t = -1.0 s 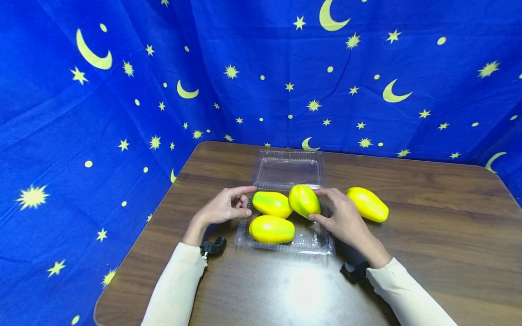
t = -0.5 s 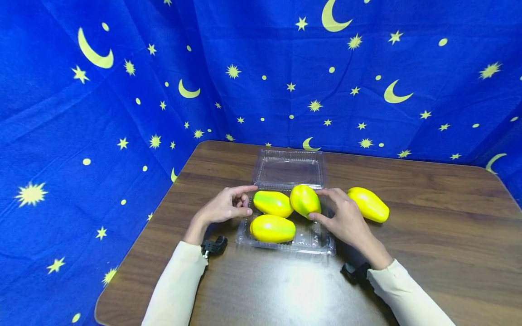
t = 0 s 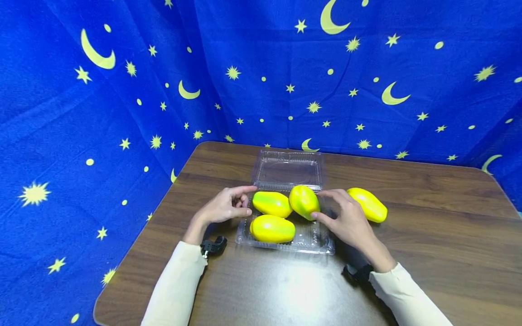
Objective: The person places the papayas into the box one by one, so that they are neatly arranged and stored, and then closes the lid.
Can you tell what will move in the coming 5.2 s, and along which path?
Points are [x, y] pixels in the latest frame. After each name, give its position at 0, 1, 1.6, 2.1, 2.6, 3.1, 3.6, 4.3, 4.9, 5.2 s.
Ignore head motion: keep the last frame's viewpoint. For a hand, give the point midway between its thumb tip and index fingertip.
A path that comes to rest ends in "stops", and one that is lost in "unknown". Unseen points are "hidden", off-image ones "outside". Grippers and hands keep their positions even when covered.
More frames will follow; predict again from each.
right hand: [314, 206] [335, 198] [358, 190] [362, 191] [362, 193] [362, 196] [360, 197] stops

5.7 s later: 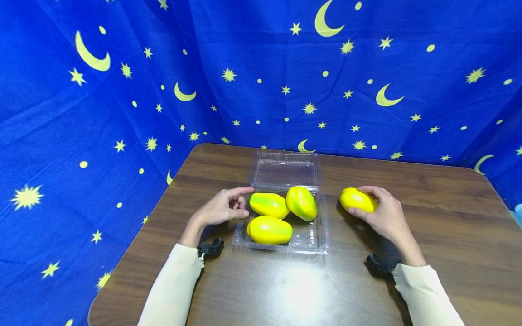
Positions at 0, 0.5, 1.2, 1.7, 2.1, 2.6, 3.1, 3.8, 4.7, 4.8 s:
yellow papaya: [358, 202] [356, 196] [332, 200] [309, 215] [304, 219] [302, 222] [301, 224] [302, 227] stops
right hand: [354, 199] [350, 195] [327, 200] [305, 213] [298, 219] [296, 223] stops

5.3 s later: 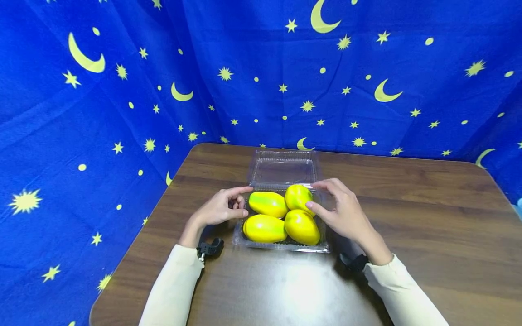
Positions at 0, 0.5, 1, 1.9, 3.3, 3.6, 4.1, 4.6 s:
clear plastic clamshell box: [283, 202] [283, 202] [283, 202] [283, 202] [283, 196] stops
right hand: [309, 196] [323, 180] [322, 181] [321, 188] [321, 185] stops

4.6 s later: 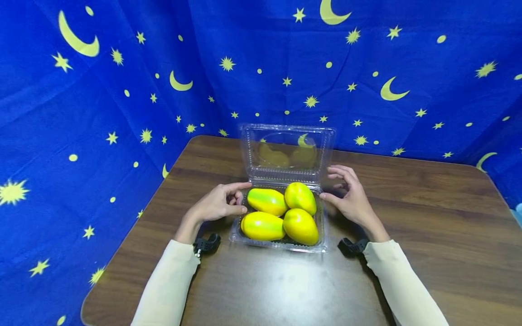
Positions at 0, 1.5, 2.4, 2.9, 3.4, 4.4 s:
clear plastic clamshell box: [284, 192] [281, 203] [277, 209] [278, 212] [278, 216] [278, 218]
left hand: [248, 198] [248, 197] [236, 184] [235, 185] [230, 192] [230, 201]
right hand: [324, 182] [336, 199] [330, 210] [335, 218] [333, 228] [327, 237]

